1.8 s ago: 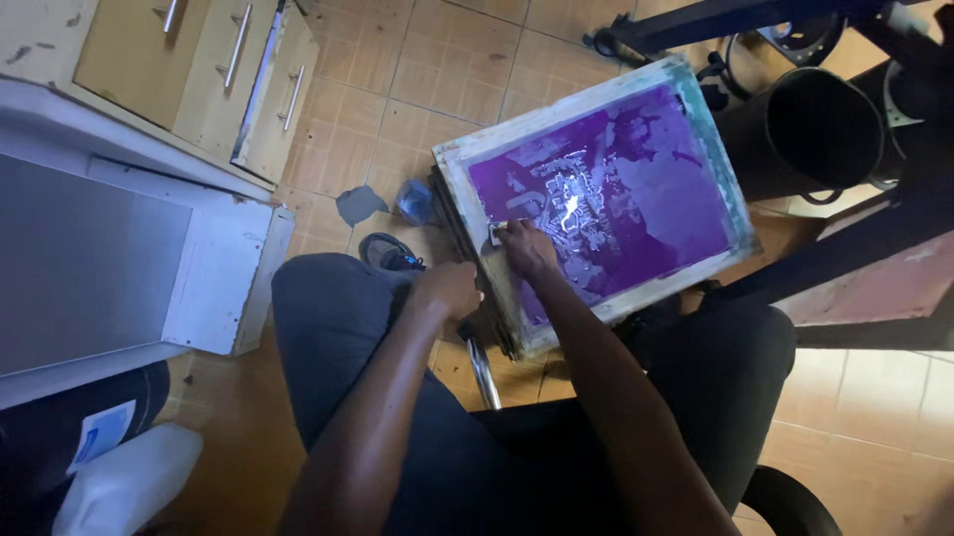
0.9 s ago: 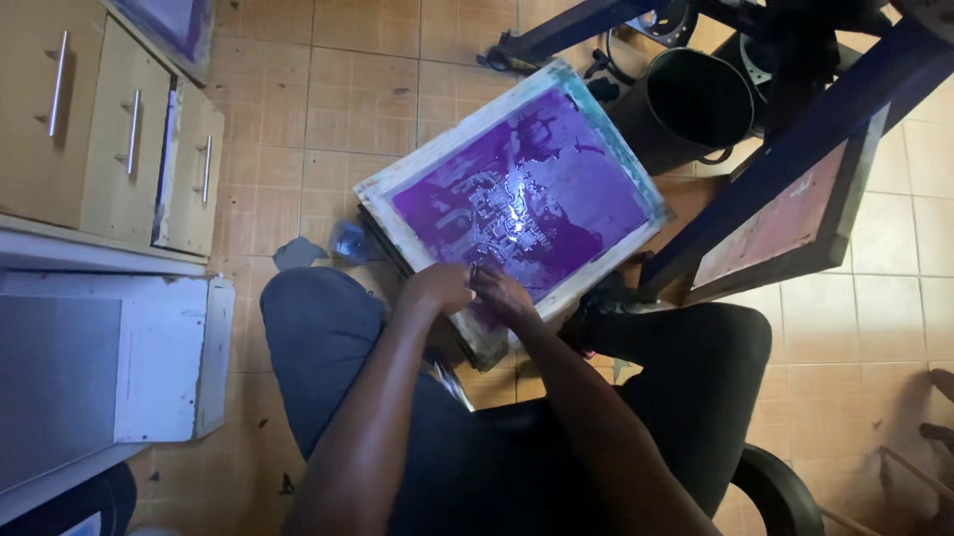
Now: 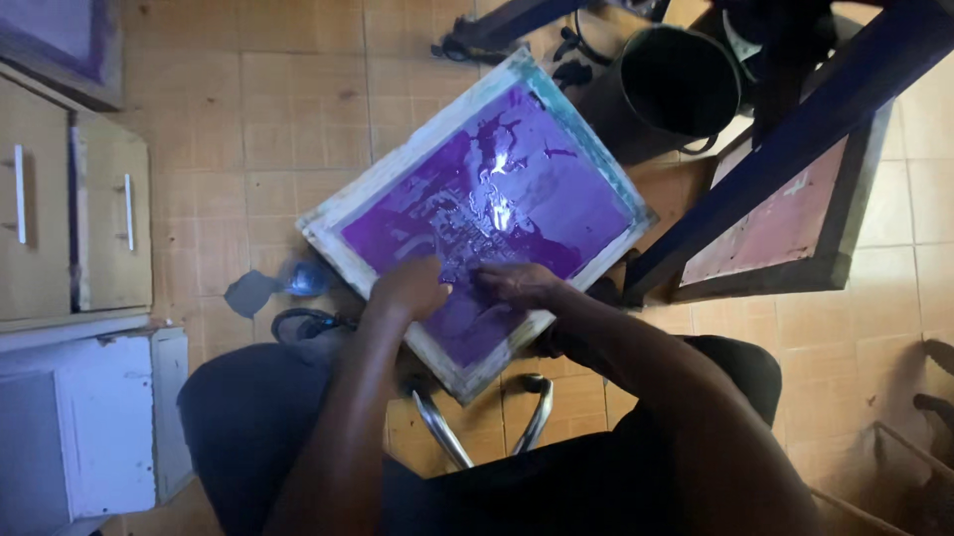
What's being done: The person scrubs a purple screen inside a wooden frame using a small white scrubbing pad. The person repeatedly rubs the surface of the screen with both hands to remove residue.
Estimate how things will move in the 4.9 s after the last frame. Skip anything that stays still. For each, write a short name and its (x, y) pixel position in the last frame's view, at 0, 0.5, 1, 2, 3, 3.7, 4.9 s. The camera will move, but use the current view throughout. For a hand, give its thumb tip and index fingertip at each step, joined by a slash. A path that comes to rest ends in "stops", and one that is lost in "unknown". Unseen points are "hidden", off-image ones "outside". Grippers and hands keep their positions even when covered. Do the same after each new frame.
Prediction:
small white scrubbing pad: (479, 275) (503, 262) (558, 227) (620, 219) (568, 242) (579, 251) (536, 275)
left hand: (451, 283)/(440, 271) (466, 269)/(452, 259) (501, 252)/(489, 239) (516, 249)/(505, 232) (513, 246)/(505, 228) (511, 244)/(502, 225) (517, 220)/(509, 202)
right hand: (494, 298)/(495, 292) (522, 280)/(511, 275) (575, 246)/(562, 241) (624, 235)/(616, 227) (564, 256)/(563, 252) (570, 254)/(577, 245) (545, 265)/(543, 265)

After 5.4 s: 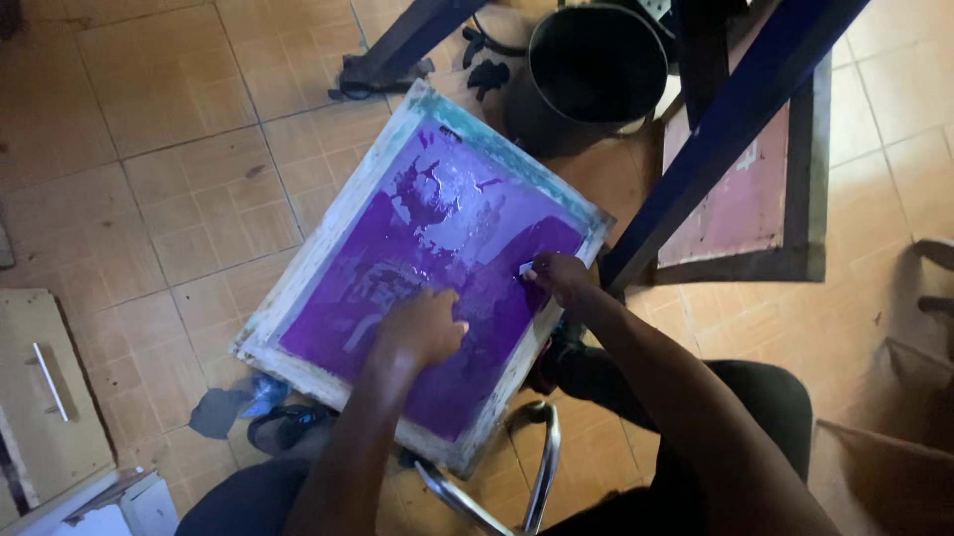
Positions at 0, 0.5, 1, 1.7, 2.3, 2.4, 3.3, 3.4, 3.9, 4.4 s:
small white scrubbing pad: (528, 271) (539, 239) (528, 215) (480, 224) (444, 279) (439, 286) (490, 237) (498, 234) (535, 217) (538, 220)
left hand: (465, 322)/(454, 300) (466, 328)/(454, 309) (461, 323)/(449, 311) (434, 317)/(422, 297) (421, 307)/(409, 286) (420, 308)/(410, 289) (418, 304)/(405, 289) (419, 304)/(405, 288) (425, 303)/(410, 286) (440, 301)/(426, 284)
right hand: (532, 260)/(536, 262) (533, 243)/(545, 234) (523, 221)/(535, 211) (485, 232)/(487, 222) (459, 290)/(452, 281) (457, 299)/(449, 290) (511, 253)/(500, 252) (522, 244)/(514, 245) (551, 222)/(539, 221) (543, 232)/(548, 228)

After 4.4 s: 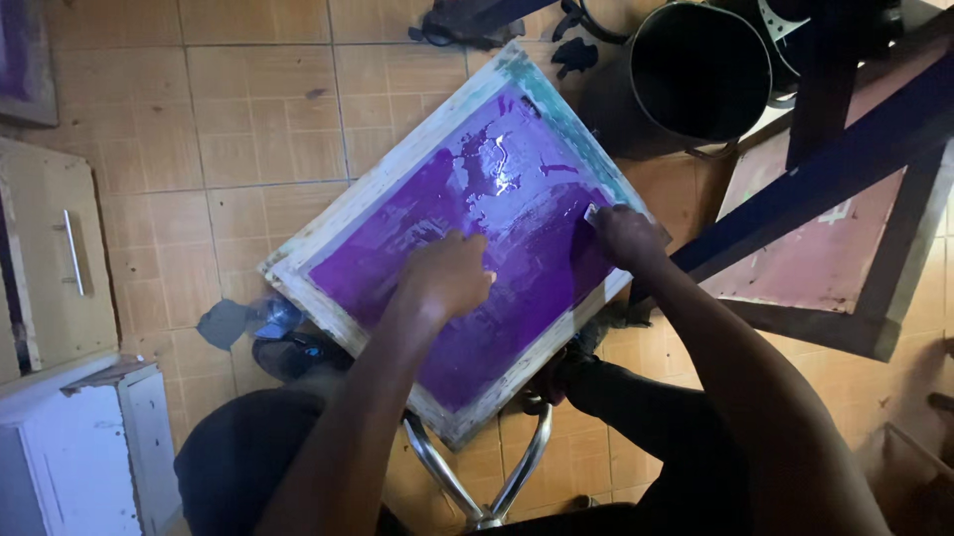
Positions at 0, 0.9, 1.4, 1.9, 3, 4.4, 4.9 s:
small white scrubbing pad: (593, 214) (539, 257) (476, 267) (388, 261) hidden (444, 358) (491, 360)
left hand: (491, 272)/(477, 252) (466, 277)/(456, 249) (378, 293)/(362, 273) (274, 326)/(257, 312) (302, 323)/(299, 288) (420, 275)/(414, 239) (479, 270)/(472, 236)
right hand: (596, 228)/(600, 225) (530, 269)/(540, 270) (467, 281)/(477, 280) (377, 277)/(391, 273) (355, 296)/(347, 270) (442, 382)/(445, 370) (488, 384)/(485, 366)

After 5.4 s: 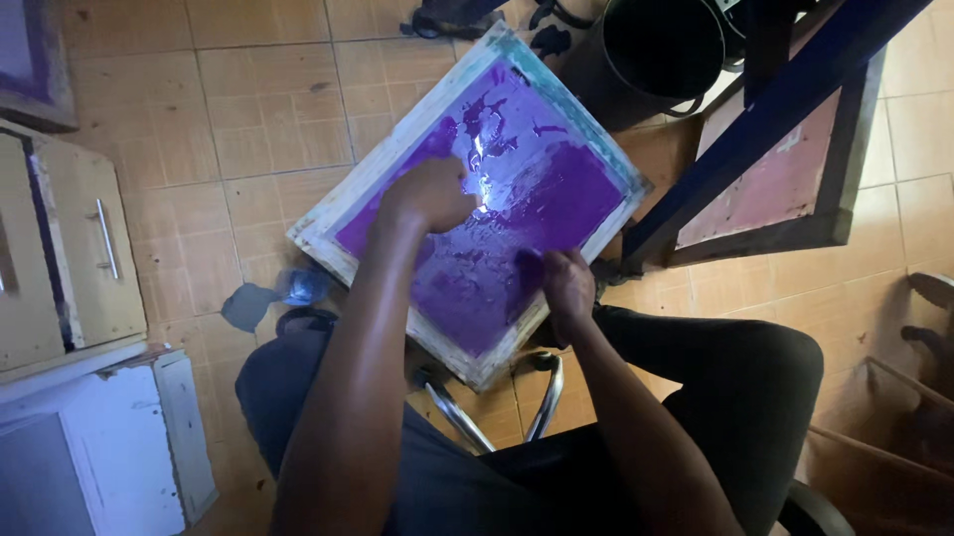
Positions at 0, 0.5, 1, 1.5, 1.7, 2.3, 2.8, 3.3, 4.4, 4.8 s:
small white scrubbing pad: (549, 261) (510, 287) (512, 289) (489, 256) (470, 243) (428, 207) (389, 199) hidden (376, 283) (408, 292)
left hand: (475, 199)/(464, 179) (476, 204)/(464, 183) (445, 211)/(443, 190) (381, 245)/(383, 211) (373, 245)/(372, 217) (327, 258)/(334, 226) (295, 258)/(311, 243) (307, 246)/(315, 238) (318, 249)/(325, 222) (333, 258)/(334, 221)
right hand: (546, 272)/(542, 262) (508, 306)/(509, 297) (499, 292)/(509, 291) (479, 262)/(489, 263) (461, 249)/(471, 250) (422, 211)/(434, 212) (387, 200)/(402, 195) (367, 221)/(365, 215) (389, 299)/(379, 300) (427, 312)/(413, 315)

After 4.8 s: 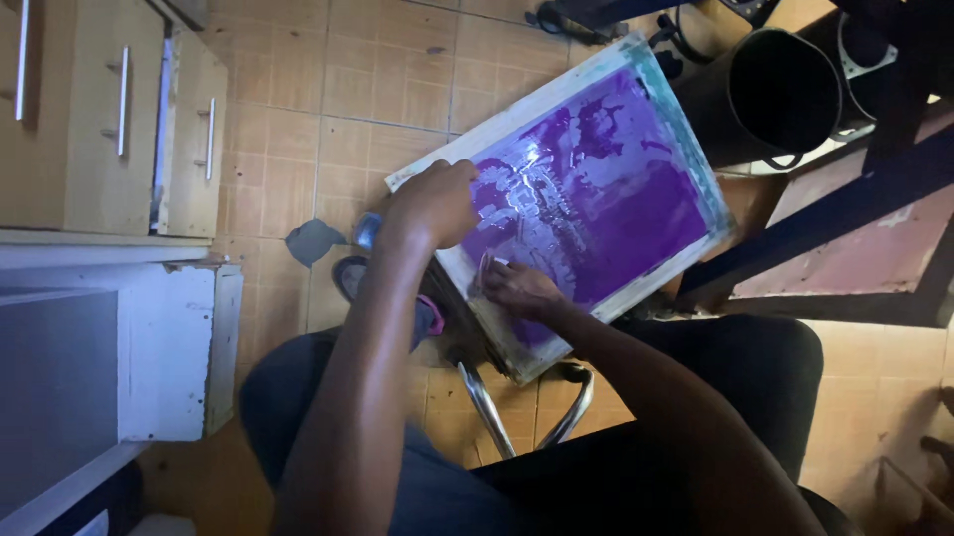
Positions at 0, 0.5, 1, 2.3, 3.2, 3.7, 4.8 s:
small white scrubbing pad: (489, 270) (511, 260) (532, 254) (613, 245) (567, 249) (571, 250) (642, 162)
left hand: (467, 212)/(470, 178) (471, 213)/(479, 185) (508, 209)/(520, 180) (548, 198)/(549, 175) (533, 231)/(521, 227) (541, 225)/(526, 215) (540, 230)/(534, 231)
right hand: (502, 294)/(487, 293) (529, 277)/(523, 281) (551, 274)/(543, 272) (614, 256)/(608, 252) (583, 268)/(590, 270) (600, 261)/(590, 264) (661, 169)/(649, 170)

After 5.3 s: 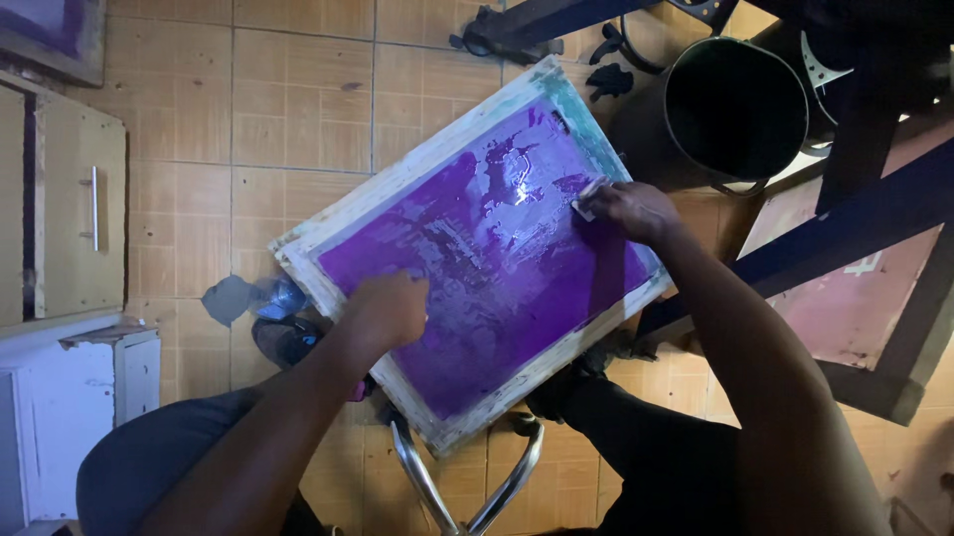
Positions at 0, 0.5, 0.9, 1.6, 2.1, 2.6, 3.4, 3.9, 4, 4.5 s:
small white scrubbing pad: (589, 199) (576, 214) (577, 231) (569, 288) (537, 250) (572, 195) (561, 141) (520, 136) (513, 138) (504, 143)
left hand: (422, 305)/(420, 297) (423, 299)/(428, 297) (427, 305)/(430, 299) (437, 281)/(427, 269) (417, 264)/(418, 242) (410, 245)/(416, 228) (411, 240)/(412, 236) (413, 246)/(415, 237) stops
right hand: (607, 217)/(591, 209) (592, 224)/(576, 215) (589, 244)/(587, 238) (560, 301)/(571, 300) (527, 253)/(542, 255) (558, 200)/(571, 184) (553, 153)/(563, 142) (515, 143)/(525, 147) (509, 149)/(519, 152) (502, 167)/(503, 159)

